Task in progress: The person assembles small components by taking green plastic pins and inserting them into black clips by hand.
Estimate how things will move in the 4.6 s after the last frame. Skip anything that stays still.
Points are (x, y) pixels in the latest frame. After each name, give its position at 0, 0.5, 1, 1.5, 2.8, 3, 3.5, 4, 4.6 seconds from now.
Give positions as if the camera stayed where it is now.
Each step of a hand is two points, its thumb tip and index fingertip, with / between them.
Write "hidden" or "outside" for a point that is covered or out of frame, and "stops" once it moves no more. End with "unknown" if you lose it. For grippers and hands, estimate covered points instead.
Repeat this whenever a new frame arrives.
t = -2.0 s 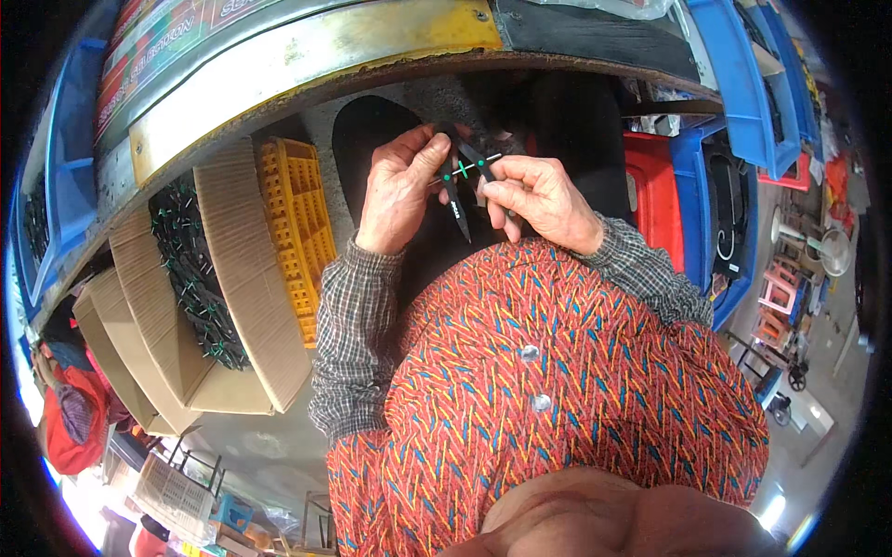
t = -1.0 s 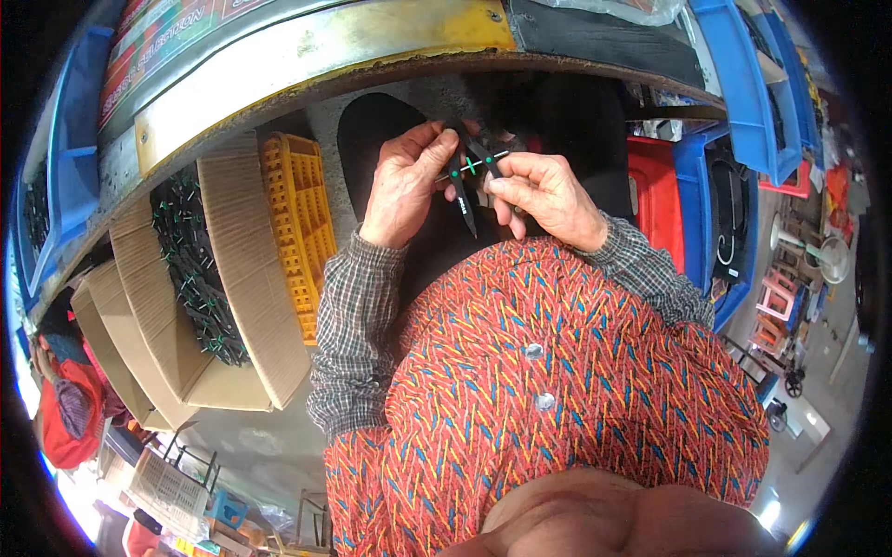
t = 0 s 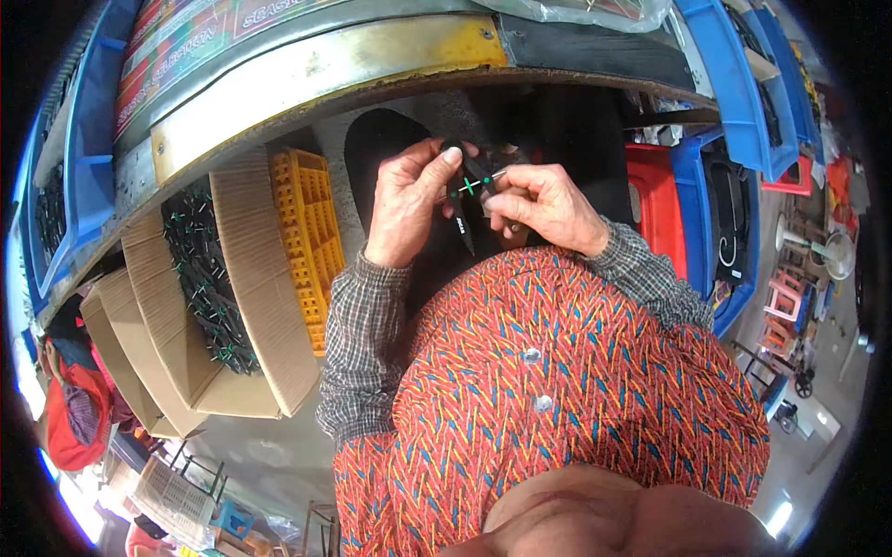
black drawing compass with green thumbwheel: (470, 187) (478, 191) (478, 191) (476, 190) (486, 174) (491, 172) (491, 168) (494, 165) (498, 166)
left hand: (458, 152)/(474, 155) (466, 155)/(481, 158) (464, 156)/(478, 158) (464, 153)/(479, 154) (473, 180)/(473, 171) (474, 181)/(472, 172) (479, 183)/(476, 171) (479, 180)/(476, 169) (475, 176)/(474, 166)
right hand: (491, 198)/(490, 206) (483, 202)/(478, 187) (481, 207)/(473, 183) (480, 205)/(477, 189) (481, 185)/(484, 171) (484, 178)/(491, 167) (485, 177)/(496, 168) (487, 175)/(501, 170) (491, 167)/(498, 168)

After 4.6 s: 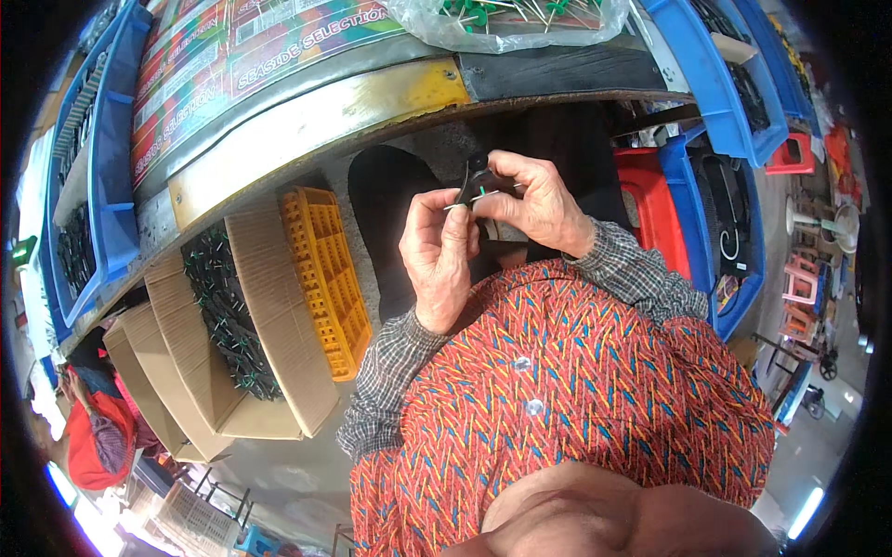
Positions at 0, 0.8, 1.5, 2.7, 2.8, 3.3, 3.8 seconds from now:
left hand: (460, 205)/(459, 195) (462, 206)/(460, 195) (471, 208)/(463, 199) (471, 211)/(461, 202) (469, 210)/(460, 203) (472, 212)/(466, 205) (445, 193)/(442, 185)
right hand: (473, 195)/(483, 195) (474, 202)/(481, 191) (480, 195)/(481, 187) (485, 205)/(484, 189) (487, 205)/(485, 192) (484, 211)/(477, 179) (496, 183)/(489, 159)

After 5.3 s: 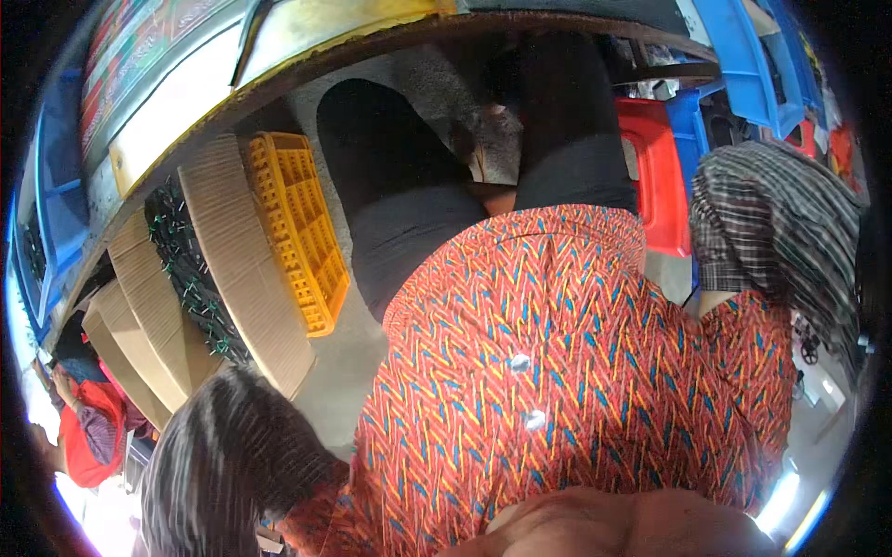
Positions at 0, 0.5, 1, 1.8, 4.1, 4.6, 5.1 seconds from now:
black drawing compass with green thumbwheel: (251, 31) (251, 31) (251, 31) (251, 31) (251, 31) (251, 31) outside
right hand: (642, 33)/outside (508, 118)/(507, 103) (476, 96)/(478, 85) (493, 110)/(487, 81) unknown

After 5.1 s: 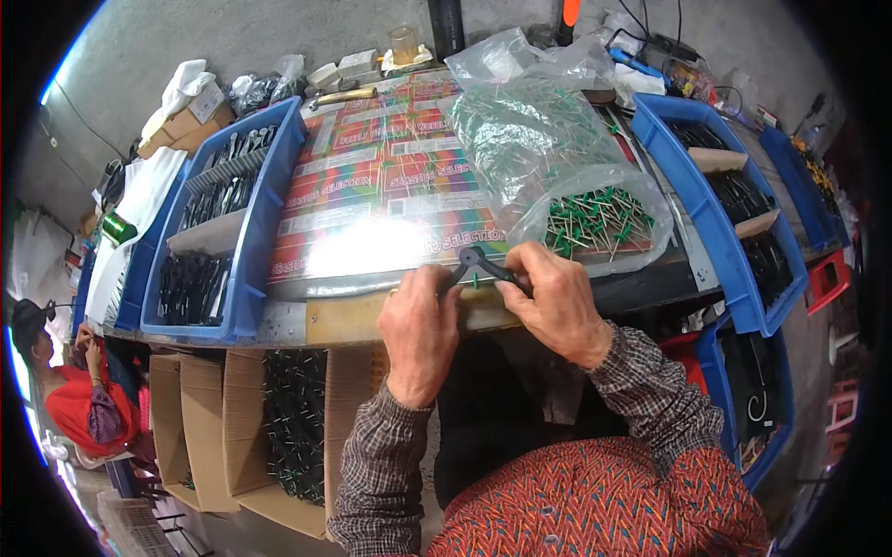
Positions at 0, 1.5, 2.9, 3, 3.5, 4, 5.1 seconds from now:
black drawing compass with green thumbwheel: (475, 274) (541, 383) (557, 402) stops
left hand: (452, 287)/(445, 276) (524, 391)/(515, 378) (549, 418)/(539, 410) stops
right hand: (505, 285)/(511, 264) (543, 396)/(538, 378) (564, 418)/(559, 401) stops

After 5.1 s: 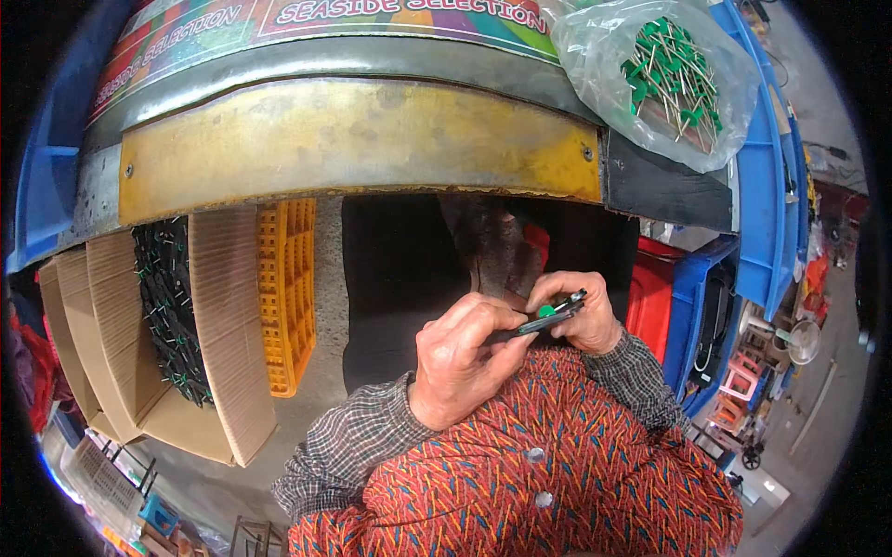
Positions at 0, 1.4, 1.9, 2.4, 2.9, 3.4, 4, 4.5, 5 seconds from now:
black drawing compass with green thumbwheel: (546, 315) (532, 330) (516, 322) (521, 329) (530, 341) (550, 348) (556, 326) stops
left hand: (526, 334)/(517, 321) (518, 341)/(529, 323) (505, 336)/(507, 310) (510, 341)/(511, 324) (512, 350)/(516, 331) (525, 365)/(529, 346) (534, 341)/(538, 325) stops
right hand: (539, 339)/(535, 311) (523, 345)/(519, 323) (536, 321)/(530, 312) (553, 330)/(553, 309) (559, 342)/(554, 318) (580, 338)/(582, 321) (575, 329)/(578, 309) (570, 328)/(577, 307) (568, 330)/(576, 311)

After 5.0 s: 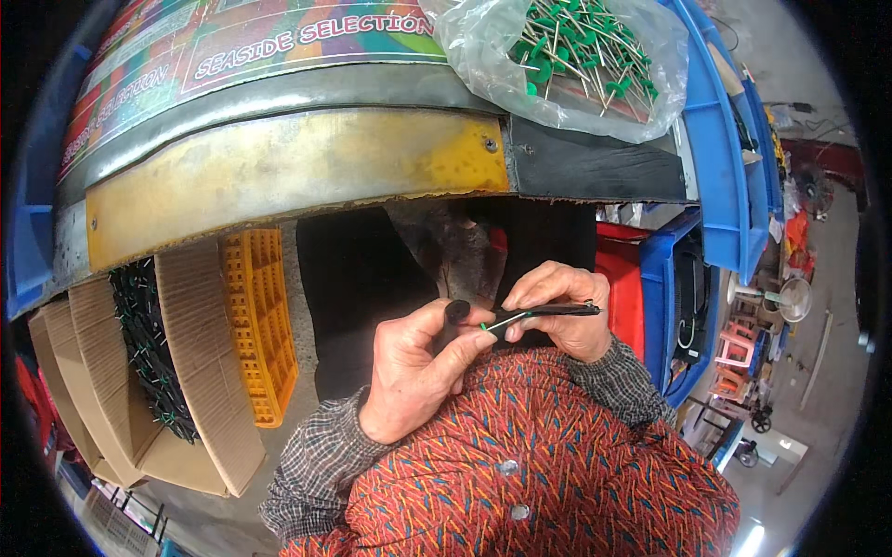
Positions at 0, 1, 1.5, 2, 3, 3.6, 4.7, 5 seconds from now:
black drawing compass with green thumbwheel: (500, 323) (501, 330) (507, 327) (503, 325) (473, 305) (460, 300) stops
left hand: (482, 337)/(486, 321) (471, 360)/(491, 338) (480, 349)/(489, 335) (481, 346)/(490, 329) (454, 312)/(468, 270) (453, 299)/(447, 232) (427, 278)/(446, 262) (438, 281)/(442, 263)
right hand: (519, 328)/(524, 307) (512, 328)/(515, 321) (523, 314)/(513, 305) (525, 317)/(514, 313) (494, 305)/(491, 276) (450, 380)/(495, 241) (456, 339)/(469, 281) (461, 330)/(467, 287)

